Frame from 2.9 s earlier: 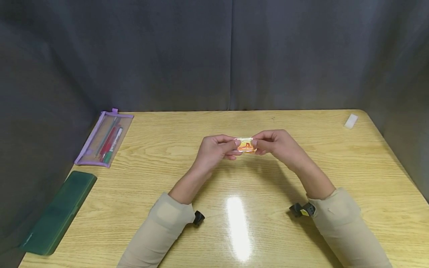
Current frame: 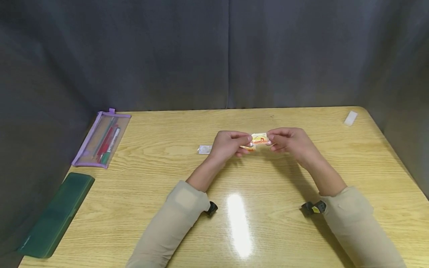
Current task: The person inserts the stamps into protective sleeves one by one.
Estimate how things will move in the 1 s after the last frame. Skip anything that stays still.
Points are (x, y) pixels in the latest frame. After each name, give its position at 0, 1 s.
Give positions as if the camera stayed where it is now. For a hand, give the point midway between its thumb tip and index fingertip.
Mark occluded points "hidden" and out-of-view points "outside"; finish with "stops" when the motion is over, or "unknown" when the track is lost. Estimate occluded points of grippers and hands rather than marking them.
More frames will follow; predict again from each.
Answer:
orange stamp in clear sleeve: (260, 138) (272, 145)
left hand: (251, 137) (261, 142)
right hand: (266, 136) (278, 141)

